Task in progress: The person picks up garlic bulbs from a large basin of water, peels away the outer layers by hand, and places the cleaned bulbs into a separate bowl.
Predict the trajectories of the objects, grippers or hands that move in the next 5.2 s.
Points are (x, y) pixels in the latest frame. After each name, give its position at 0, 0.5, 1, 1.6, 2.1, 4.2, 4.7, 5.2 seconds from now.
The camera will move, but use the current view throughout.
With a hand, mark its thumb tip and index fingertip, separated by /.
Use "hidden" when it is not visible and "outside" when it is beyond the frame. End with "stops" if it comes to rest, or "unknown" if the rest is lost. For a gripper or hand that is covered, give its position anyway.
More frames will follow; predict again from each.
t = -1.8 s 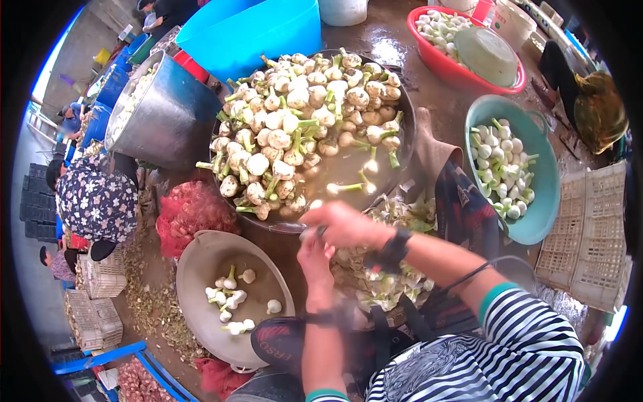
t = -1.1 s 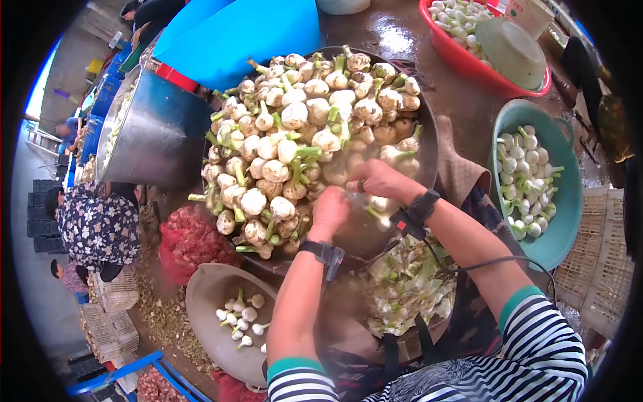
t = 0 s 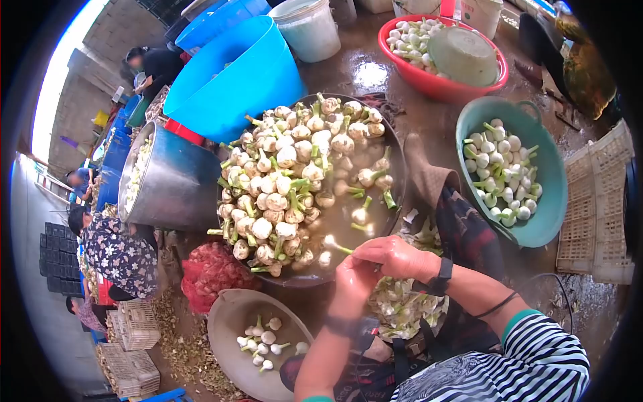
left hand: (356, 252)/(373, 241) (338, 202)/(321, 193) (347, 210)/(356, 215) (336, 226)/(334, 220) (359, 253)/(356, 247) unknown
right hand: (377, 267)/(356, 256) (357, 213)/(359, 208) (351, 220)/(350, 210) (362, 222)/(362, 211) (357, 254)/(358, 236) unknown

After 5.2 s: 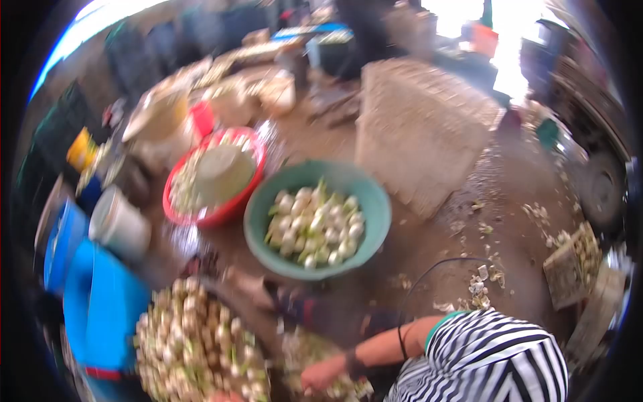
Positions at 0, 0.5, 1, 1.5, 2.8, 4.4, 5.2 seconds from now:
garlic bulb with green stalk: hidden (256, 390) (247, 386) (241, 332) hidden hidden hidden
garlic bulb with green stalk: hidden hidden hidden hidden (238, 371) outside outside
left hand: outside/(215, 392) (236, 392)/(241, 375) (229, 397)/(230, 386) (234, 374)/(236, 365) (261, 378)/(237, 377) outside/(237, 395) (230, 401)/(234, 383)
right hand: (315, 394)/(317, 389) (266, 386)/(259, 378) (281, 366)/(277, 367) (253, 340)/(233, 327) (243, 373)/(247, 374) (288, 358)/(286, 360) (258, 400)/(255, 397)

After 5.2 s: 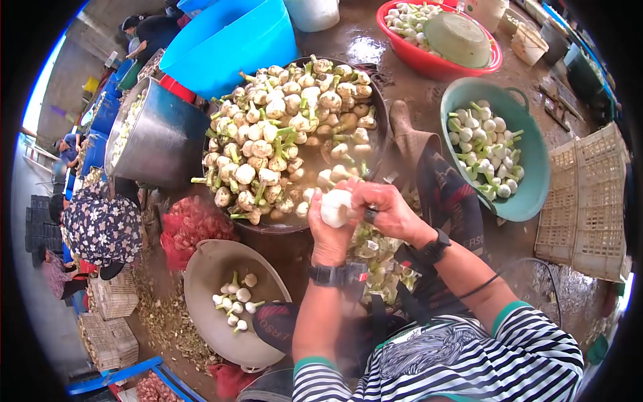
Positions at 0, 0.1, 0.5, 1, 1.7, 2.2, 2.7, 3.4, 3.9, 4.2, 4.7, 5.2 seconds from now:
garlic bulb with green stalk: (336, 207) (327, 205) (340, 200) (442, 131) hidden hidden hidden hidden hidden hidden hidden hidden
left hand: (312, 189)/(341, 178) (307, 189)/(335, 176) (323, 190)/(338, 176) (344, 177)/(350, 176) (328, 173)/(333, 173) (336, 164)/(346, 170) (348, 184)/(367, 189) (346, 194)/(372, 204) unknown
right hand: (353, 214)/(355, 209) (357, 217)/(358, 218) (355, 211)/(349, 187) (443, 142)/(442, 122) (357, 152)/(357, 151) (348, 158)/(338, 159) (341, 176)/(350, 172) (369, 190)/(372, 192) unknown

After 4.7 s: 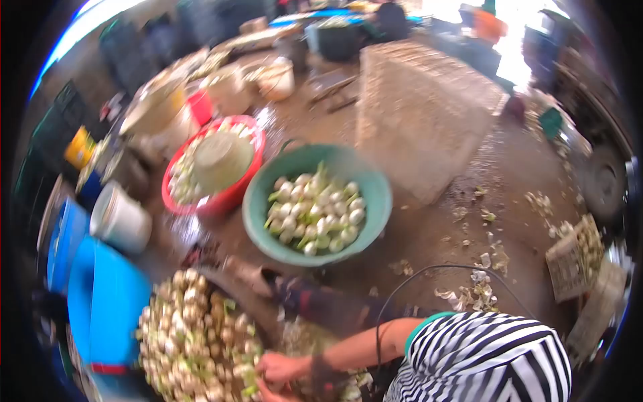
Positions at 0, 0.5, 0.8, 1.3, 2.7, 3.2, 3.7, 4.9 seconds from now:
garlic bulb with green stalk: hidden (263, 401) outside outside hidden hidden hidden hidden
garlic bulb with green stalk: hidden hidden hidden hidden hidden (236, 381) (266, 397) outside
left hand: (255, 382)/(260, 367) outside/(250, 389) (254, 400)/(247, 390) outside (255, 376)/(248, 373) (242, 378)/(228, 375) (280, 392)/(251, 392) outside/(248, 401)
right hand: (262, 377)/(266, 378) (286, 379)/(279, 372) (277, 394)/(263, 391) (264, 389)/(263, 393) (222, 322)/(220, 323) (220, 373)/(223, 375) (261, 397)/(251, 389) (289, 379)/(280, 372)

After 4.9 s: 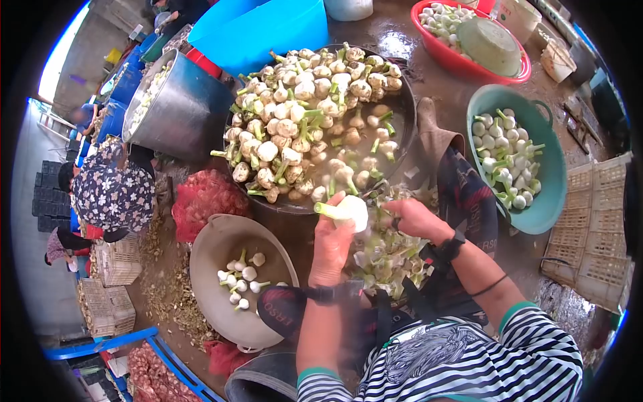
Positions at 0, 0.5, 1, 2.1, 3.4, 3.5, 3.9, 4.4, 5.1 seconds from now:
garlic bulb with green stalk: (350, 213) (351, 213) (307, 214) hidden hidden hidden hidden hidden hidden
small garlic bulb with stalk: hidden hidden hidden hidden (326, 216) (323, 217) (334, 215) (328, 219) (341, 222)
left hand: (353, 224)/(342, 194) (353, 216)/(347, 194) (288, 202)/(304, 192) (349, 194)/(358, 195) (321, 223)/(324, 204) (321, 224)/(322, 203) (340, 221)/(329, 206) (321, 226)/(318, 206) (335, 232)/(342, 201)
right hand: (386, 221)/(386, 207) (373, 215)/(372, 208) (423, 229)/(415, 236) (371, 118)/(369, 115) (365, 221)/(360, 216) (375, 219)/(366, 210) (361, 218)/(347, 210) (382, 211)/(378, 208) (364, 223)/(348, 214)

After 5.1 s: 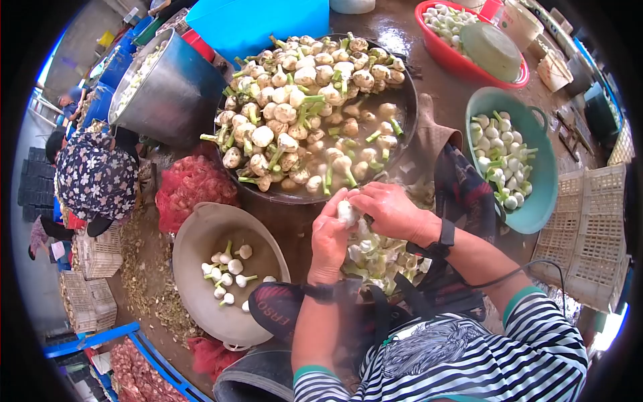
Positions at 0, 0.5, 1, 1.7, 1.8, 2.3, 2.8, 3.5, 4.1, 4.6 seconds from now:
small garlic bulb with stalk: (347, 212) (355, 211) (352, 208) (323, 229) (314, 226) (217, 388) hidden hidden hidden hidden
large garlic bulb with thick green stalk: hidden hidden hidden hidden hidden hidden hidden (327, 169) (329, 182) (326, 200)
left hand: (341, 222)/(347, 190) (355, 217)/(349, 198) (349, 214)/(351, 202) (304, 221)/(326, 214) (291, 222)/(310, 211) (209, 384)/(204, 376) (283, 187)/(287, 178) (345, 177)/(314, 156) (303, 171)/(322, 172) (306, 187)/(323, 180)
right hand: (371, 214)/(354, 203) (368, 204)/(362, 202) (371, 204)/(364, 206) (397, 174)/(383, 169) (397, 195)/(386, 191) (374, 163)/(370, 160) (391, 121)/(390, 118) (326, 153)/(331, 157) (350, 163)/(341, 157) (384, 167)/(378, 162)

